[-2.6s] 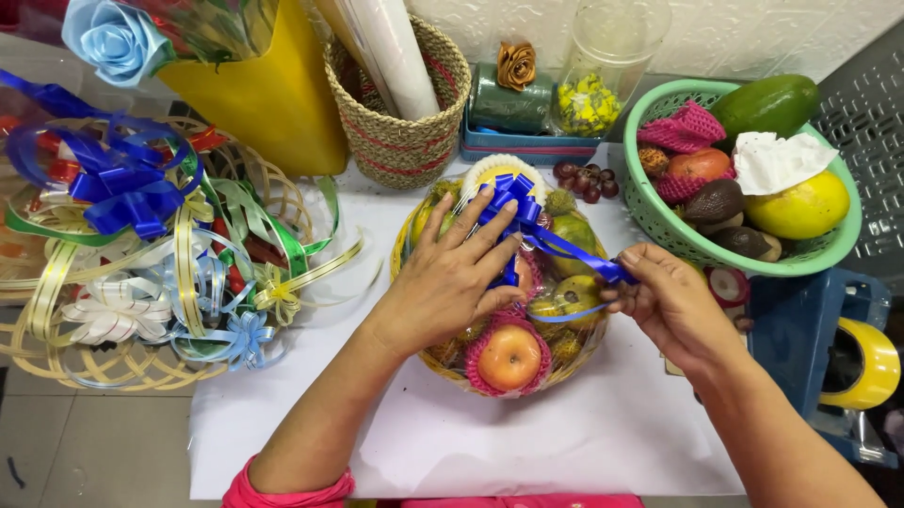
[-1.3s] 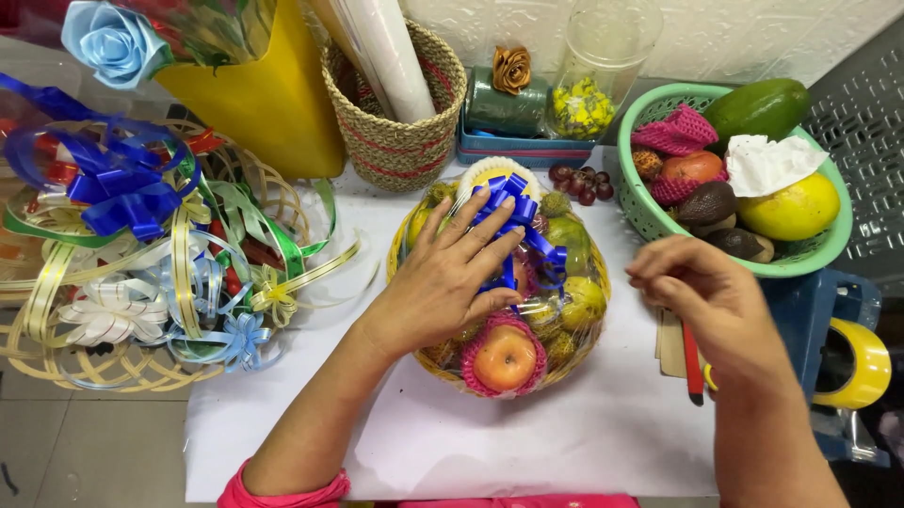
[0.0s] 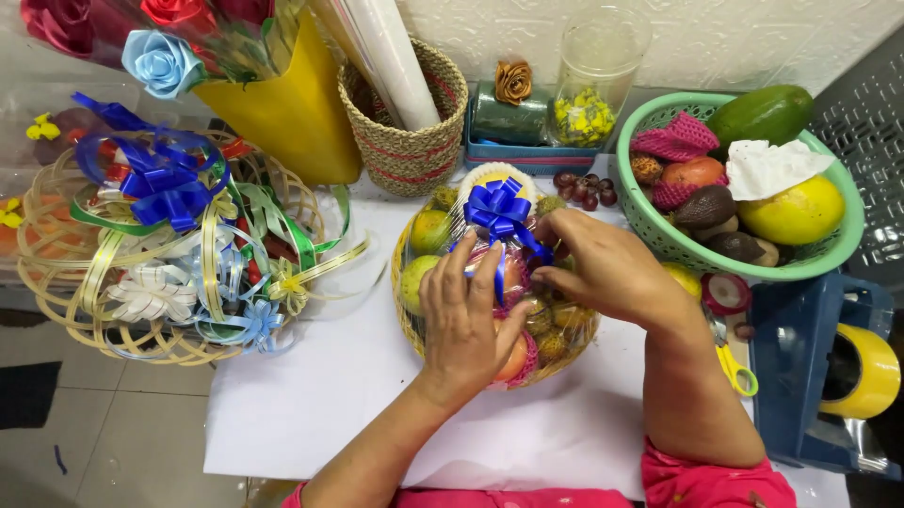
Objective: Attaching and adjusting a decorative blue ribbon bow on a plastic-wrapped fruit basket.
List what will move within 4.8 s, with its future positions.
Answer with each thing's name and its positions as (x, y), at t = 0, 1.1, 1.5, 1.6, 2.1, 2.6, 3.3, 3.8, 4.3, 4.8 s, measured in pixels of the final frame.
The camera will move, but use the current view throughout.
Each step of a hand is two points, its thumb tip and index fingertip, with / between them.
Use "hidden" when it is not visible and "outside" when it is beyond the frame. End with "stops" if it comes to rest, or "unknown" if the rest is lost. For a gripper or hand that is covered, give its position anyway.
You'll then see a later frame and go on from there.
left hand: (531, 302)/(499, 245) (494, 306)/(495, 283) (436, 267)/(448, 249) (434, 263)/(438, 239) (425, 257)/(432, 239) (432, 266)/(443, 245) (447, 261)/(445, 226) (443, 265)/(444, 226) (455, 269)/(460, 236) (484, 287)/(482, 250)
right hand: (540, 270)/(544, 245) (548, 269)/(548, 241) (563, 265)/(564, 239) (568, 265)/(566, 237) (568, 256)/(568, 236) (573, 258)/(558, 233) (560, 262)/(559, 236) (563, 262)/(561, 232) (564, 261)/(563, 229) (557, 281)/(571, 247)

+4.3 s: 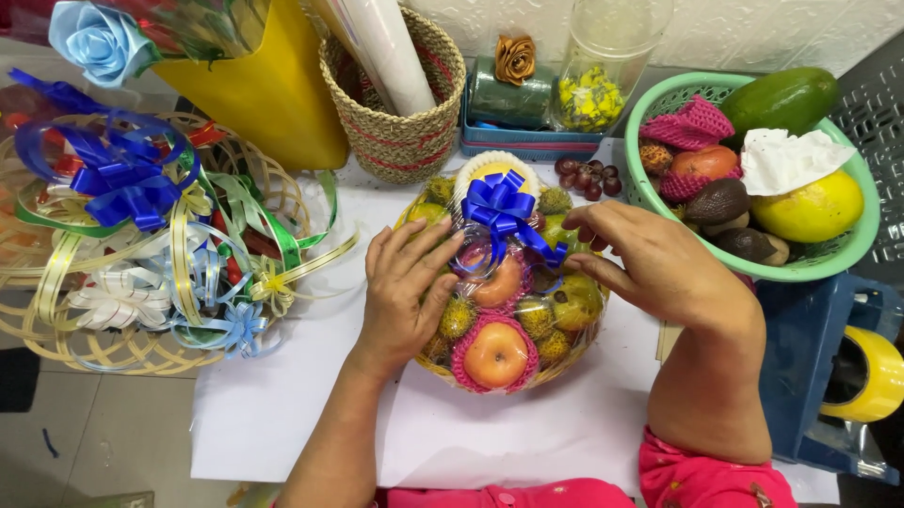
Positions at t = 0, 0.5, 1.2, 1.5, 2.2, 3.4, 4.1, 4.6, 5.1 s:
left hand: (453, 275)/(459, 238) (484, 294)/(483, 255) (525, 281)/(529, 235) (522, 280)/(518, 234) (521, 281)/(526, 237) (525, 292)/(530, 241) (524, 291)/(526, 237) (522, 289)/(528, 246) (524, 290)/(527, 237)
right hand: (572, 266)/(570, 231) (561, 284)/(577, 247) (551, 279)/(552, 248) (565, 267)/(562, 241) (638, 240)/(627, 227) (564, 260)/(575, 242) (594, 234)/(564, 208) (592, 275)/(578, 264) (583, 253)/(579, 240)

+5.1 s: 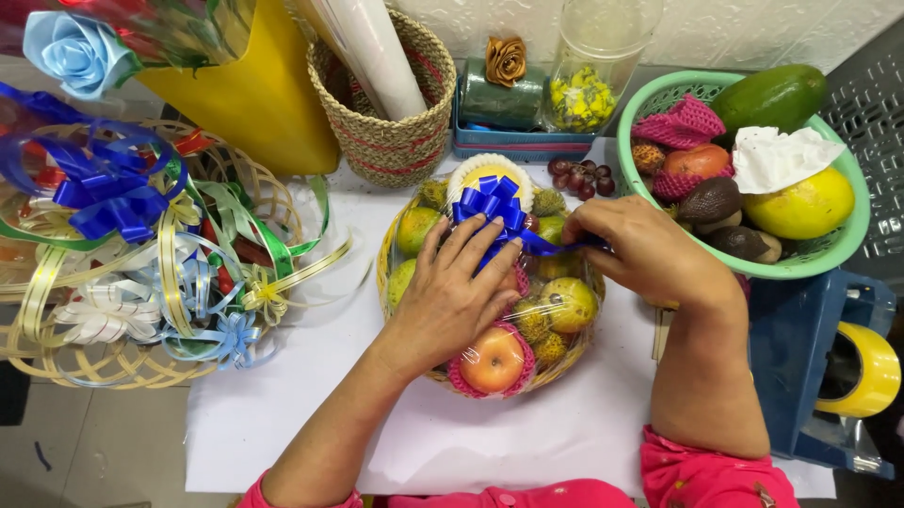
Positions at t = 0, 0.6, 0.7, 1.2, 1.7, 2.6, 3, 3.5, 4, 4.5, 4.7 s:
left hand: (519, 294)/(522, 240) (519, 294)/(522, 242) (518, 294)/(520, 243) (515, 291)/(515, 250) (518, 292)/(521, 239) (487, 273)/(504, 227) (506, 280)/(513, 243) (545, 293)/(536, 250) (541, 291)/(535, 250) (551, 305)/(555, 257) (551, 306)/(553, 258)
right hand: (578, 255)/(574, 242) (565, 261)/(565, 240) (571, 257)/(570, 234) (643, 210)/(660, 179) (555, 287)/(554, 235) (568, 235)/(567, 209) (572, 262)/(565, 228) (564, 250)/(558, 238) (572, 242)/(563, 232) (574, 253)/(558, 226) (577, 245)/(558, 222)

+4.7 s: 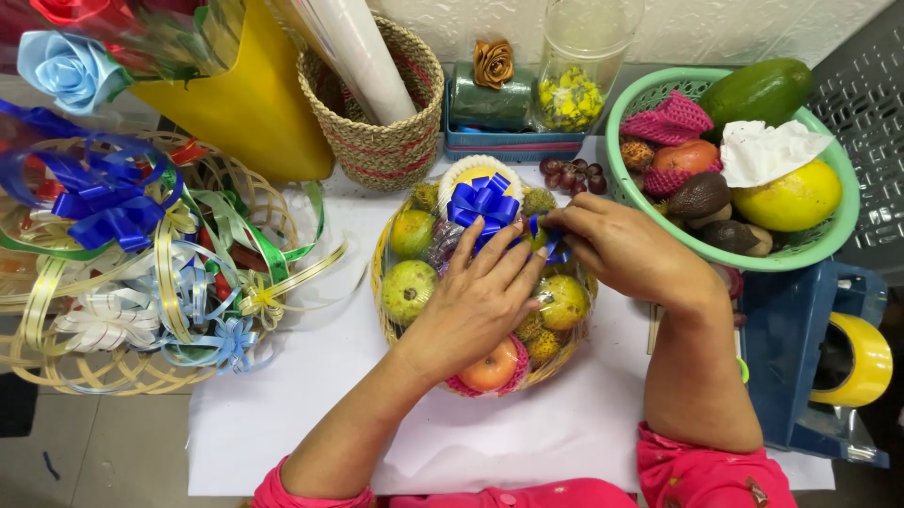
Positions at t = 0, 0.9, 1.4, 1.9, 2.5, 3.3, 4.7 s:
left hand: (543, 303)/(543, 255) (543, 305)/(543, 263) (545, 304)/(545, 262) (546, 303)/(544, 265) (543, 303)/(544, 264) (472, 252)/(475, 208) (546, 306)/(534, 247)
right hand: (567, 242)/(548, 220) (559, 230)/(551, 226) (564, 261)/(557, 240) (546, 239)/(556, 221) (543, 233)/(549, 224) (544, 214)/(546, 203) (549, 229)/(541, 212)

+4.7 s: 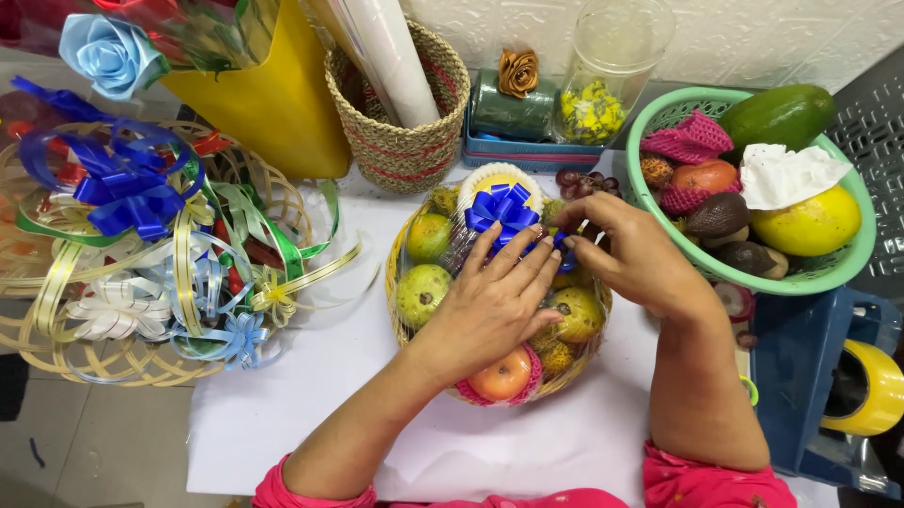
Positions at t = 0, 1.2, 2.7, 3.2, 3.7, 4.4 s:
left hand: (565, 318)/(556, 257) (551, 313)/(563, 254) (468, 255)/(459, 206) (480, 271)/(473, 207) (485, 265)/(485, 194) (490, 273)/(493, 218)
right hand: (570, 241)/(562, 223) (561, 246)/(558, 224) (575, 234)/(575, 225) (565, 241)/(561, 228) (554, 228)/(538, 197) (535, 254)/(518, 216)

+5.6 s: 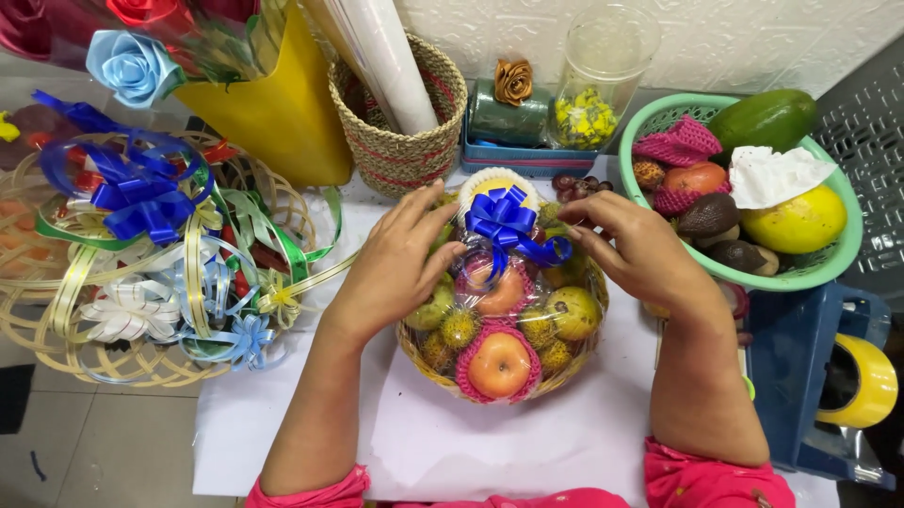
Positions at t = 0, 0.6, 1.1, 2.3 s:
left hand: (462, 244)/(462, 205) (483, 257)/(484, 199) (478, 254)/(476, 192) (466, 253)/(470, 190)
right hand: (573, 231)/(560, 213) (556, 259)/(555, 248) (551, 243)/(539, 208) (563, 250)/(542, 212)

